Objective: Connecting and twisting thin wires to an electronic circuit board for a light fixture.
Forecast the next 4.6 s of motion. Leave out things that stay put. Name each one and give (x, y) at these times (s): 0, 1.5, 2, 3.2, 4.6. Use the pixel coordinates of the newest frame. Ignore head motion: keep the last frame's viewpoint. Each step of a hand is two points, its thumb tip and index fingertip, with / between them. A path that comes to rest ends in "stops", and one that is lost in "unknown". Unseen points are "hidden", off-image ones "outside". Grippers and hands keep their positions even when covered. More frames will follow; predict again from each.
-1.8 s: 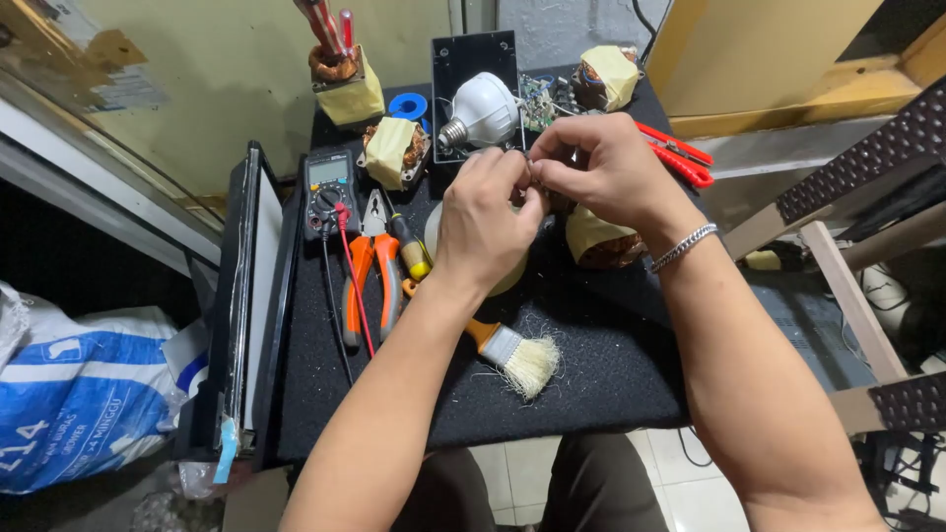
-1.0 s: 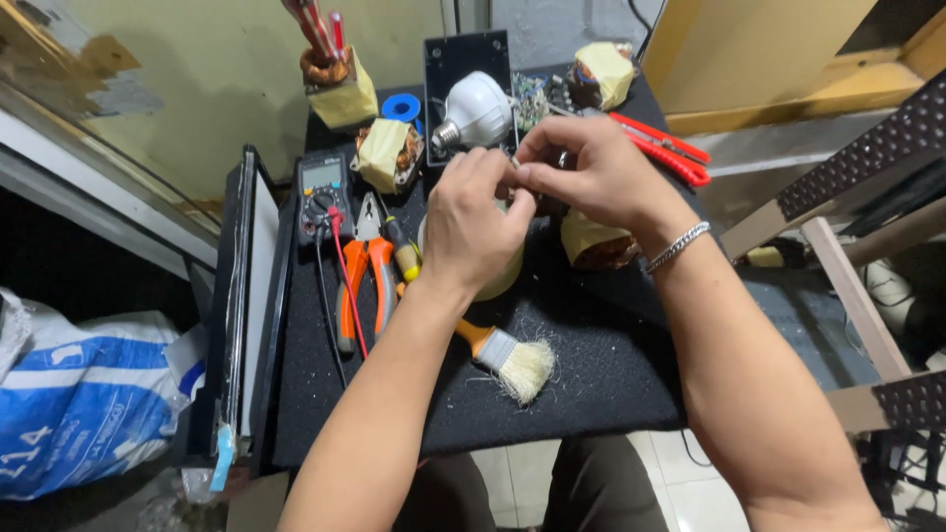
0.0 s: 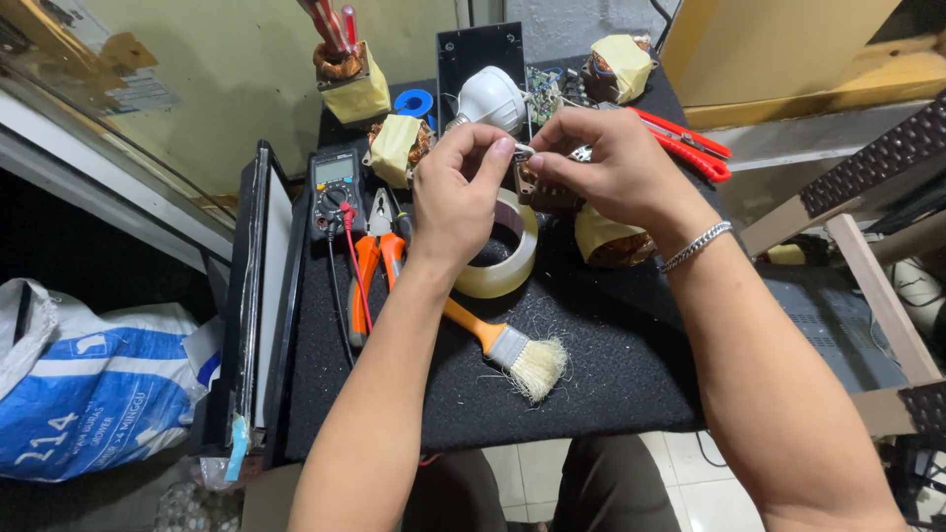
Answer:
thin white wires with small dark component: (522, 151) (532, 173) (535, 158) (533, 180) (528, 153)
left hand: (504, 139)/(514, 144) (529, 158)/(526, 163) (523, 160)/(527, 162) (529, 165)/(526, 169) (517, 155)/(520, 150)
right hand: (530, 167)/(530, 163) (539, 158)/(561, 169) (556, 142)/(554, 149) (534, 167)/(548, 170) (537, 156)/(547, 157)

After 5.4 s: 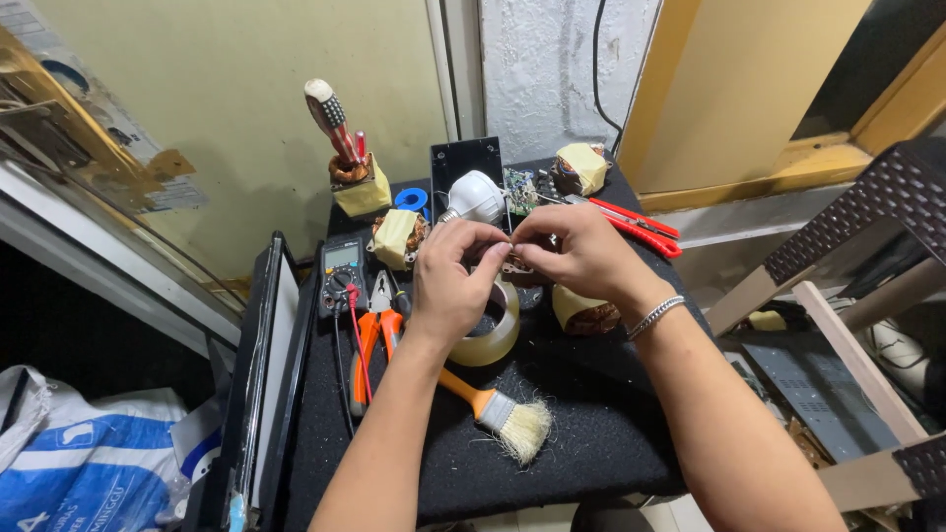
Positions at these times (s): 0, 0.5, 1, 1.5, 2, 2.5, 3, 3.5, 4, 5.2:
left hand: (507, 245)/(506, 242) (514, 258)/(511, 254) (502, 248)/(507, 244) (505, 250)/(505, 249) (505, 251)/(508, 250) (486, 239)/(491, 238) (495, 247)/(503, 240) (508, 256)/(512, 243) (494, 240)/(492, 229) (501, 242)/(509, 243)
right hand: (519, 249)/(518, 251) (510, 256)/(532, 259) (514, 253)/(513, 259) (514, 251)/(522, 248) (519, 243)/(525, 244) (514, 249)/(514, 246) (513, 240)/(510, 236) (511, 234)/(506, 229) (512, 237)/(509, 224) (522, 251)/(515, 252)

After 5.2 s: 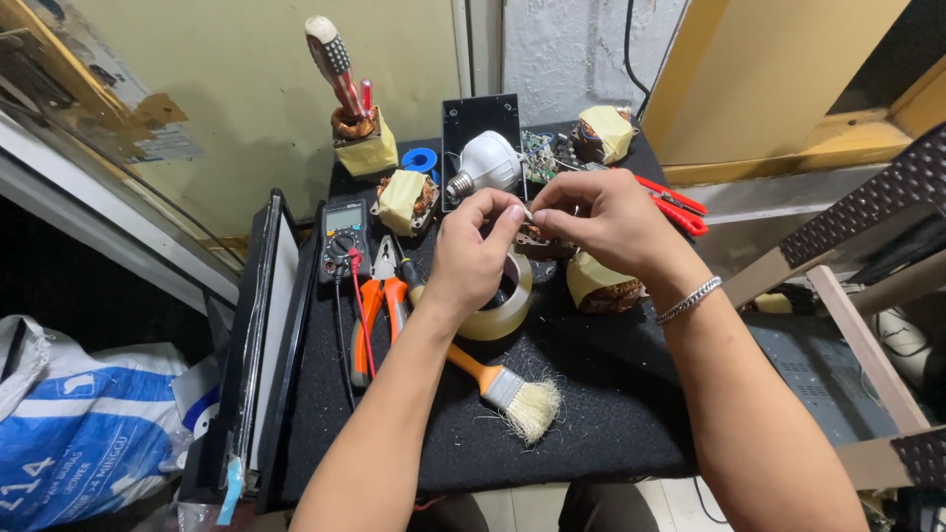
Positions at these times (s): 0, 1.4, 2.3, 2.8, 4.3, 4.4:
thin white wires with small dark component: (526, 214) (530, 220) (534, 233) (530, 217) (523, 214) (523, 215)
left hand: (518, 211)/(526, 212) (522, 218)/(524, 227) (531, 226)/(528, 234) (521, 217)/(524, 224) (509, 209)/(513, 220) (510, 209)/(515, 224)
right hand: (541, 222)/(533, 223) (540, 224)/(538, 228) (540, 233)/(548, 237) (539, 219)/(539, 224) (532, 219)/(529, 218) (533, 220)/(529, 214)

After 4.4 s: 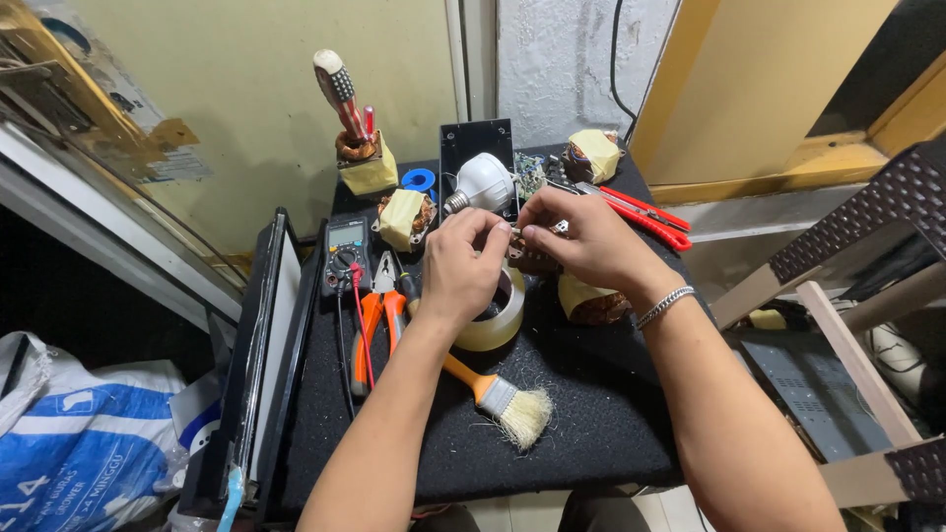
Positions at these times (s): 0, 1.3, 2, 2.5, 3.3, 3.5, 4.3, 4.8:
left hand: (504, 225)/(508, 238) (511, 231)/(510, 244) (501, 230)/(506, 228) (503, 229)/(514, 229) (501, 226)/(509, 223) (502, 220)/(510, 217) (510, 240)/(514, 236) (506, 246)/(510, 246)
right hand: (525, 235)/(522, 229) (528, 226)/(533, 224) (517, 227)/(519, 225) (515, 224)/(517, 216) (523, 233)/(524, 229) (530, 232)/(536, 229) (526, 249)/(543, 251) (522, 253)/(539, 251)

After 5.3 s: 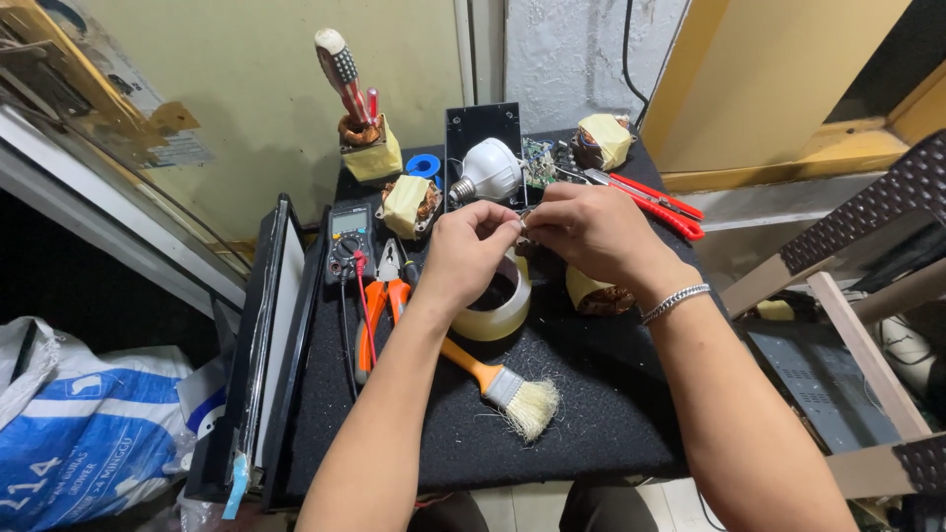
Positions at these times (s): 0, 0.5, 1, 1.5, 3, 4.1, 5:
thin white wires with small dark component: (522, 226) (522, 229) (521, 230) (520, 226) (521, 217) (529, 207) (514, 213)
left hand: (518, 226)/(522, 225) (518, 233)/(521, 229) (515, 233)/(518, 231) (512, 230)/(515, 229) (515, 219)/(521, 216) (537, 219)/(532, 213) (506, 210)/(510, 197)
right hand: (532, 234)/(540, 232) (528, 237)/(542, 236) (526, 236)/(542, 236) (525, 234)/(529, 234) (531, 220)/(528, 218) (536, 199)/(535, 194) (525, 212)/(523, 214)

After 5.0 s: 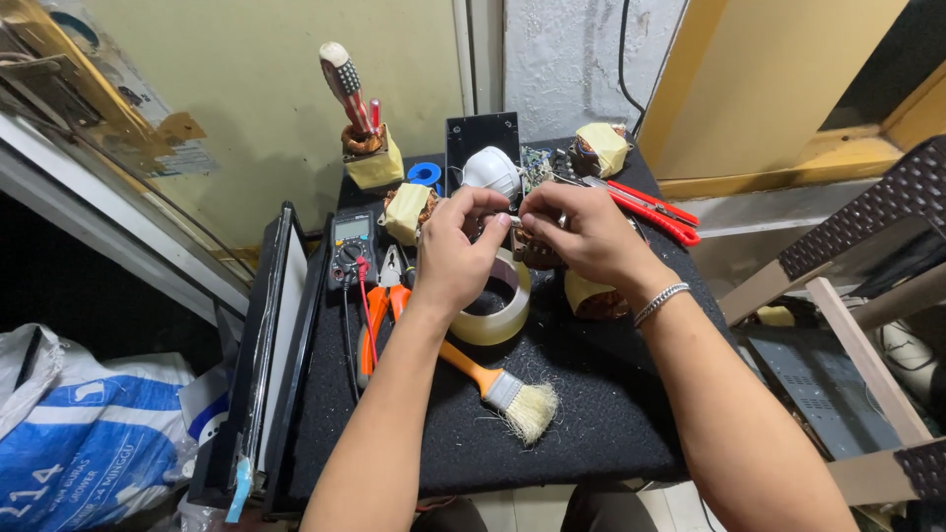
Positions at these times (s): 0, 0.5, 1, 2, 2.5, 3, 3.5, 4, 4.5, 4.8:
left hand: (505, 217)/(509, 205) (522, 213)/(519, 219) (518, 209)/(517, 210) (489, 204)/(493, 212) (495, 204)/(497, 212) (490, 201)/(492, 209) (491, 200)/(491, 208) (497, 201)/(499, 213) (502, 215)/(515, 205) (503, 221)/(512, 213)
right hand: (523, 219)/(522, 221) (534, 215)/(527, 215) (534, 208)/(523, 208) (525, 216)/(525, 214) (529, 205)/(527, 213) (533, 210)/(516, 198) (529, 198)/(512, 196) (517, 221)/(505, 221) (530, 218)/(512, 198) (531, 211)/(515, 199)

